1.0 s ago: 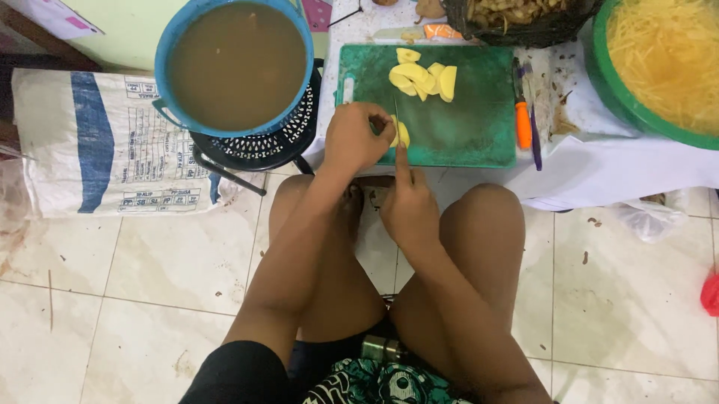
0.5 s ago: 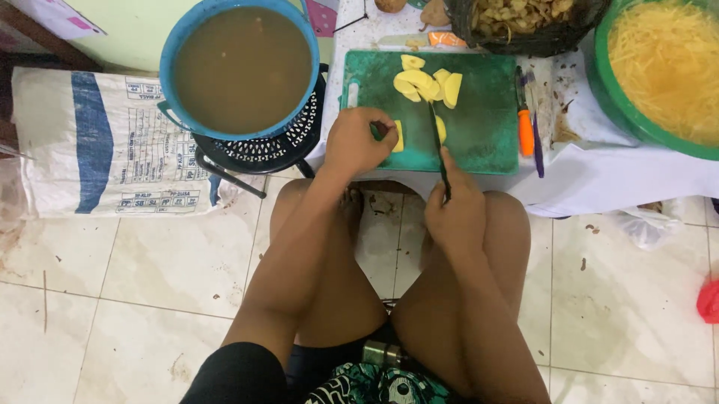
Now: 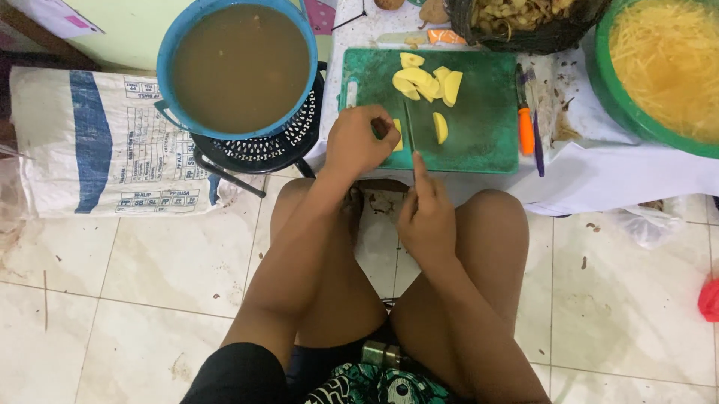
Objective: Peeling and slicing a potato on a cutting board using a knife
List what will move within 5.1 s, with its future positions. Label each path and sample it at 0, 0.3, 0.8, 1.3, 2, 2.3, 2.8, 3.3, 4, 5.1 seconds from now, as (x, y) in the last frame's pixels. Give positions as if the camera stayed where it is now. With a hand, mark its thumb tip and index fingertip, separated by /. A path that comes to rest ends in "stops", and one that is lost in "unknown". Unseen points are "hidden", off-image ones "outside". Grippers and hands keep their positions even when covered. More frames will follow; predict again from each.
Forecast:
left hand: (391, 132)/(389, 130) (392, 132)/(391, 130) (392, 131)/(391, 128) (391, 131)/(389, 130) (391, 131)/(390, 131) (391, 130)/(391, 128) (390, 130)/(389, 130) (391, 132)/(390, 130) (401, 137)/(412, 140) (397, 136)/(390, 132)

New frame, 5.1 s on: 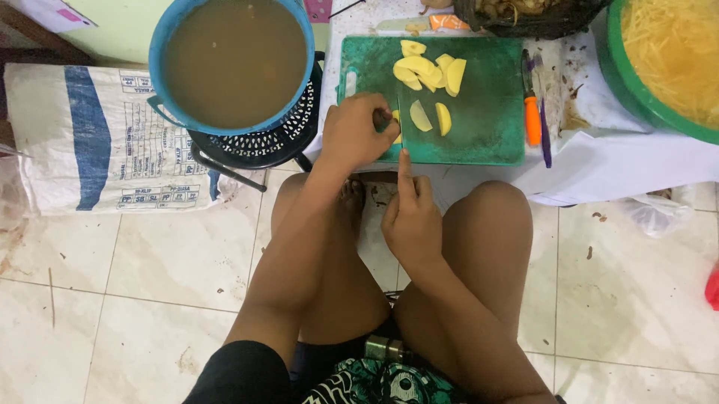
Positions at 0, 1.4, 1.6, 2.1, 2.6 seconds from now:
dark-handled kitchen knife: (401, 135) (401, 134) (401, 131) (420, 148) (422, 146)
left hand: (394, 127)/(386, 123) (390, 125)/(385, 124) (389, 123)/(385, 121) (392, 125)/(398, 109) (393, 132)/(410, 124)
right hand: (405, 191)/(403, 150) (401, 190)/(404, 146) (402, 183)/(404, 142) (436, 200)/(423, 159) (427, 195)/(419, 153)

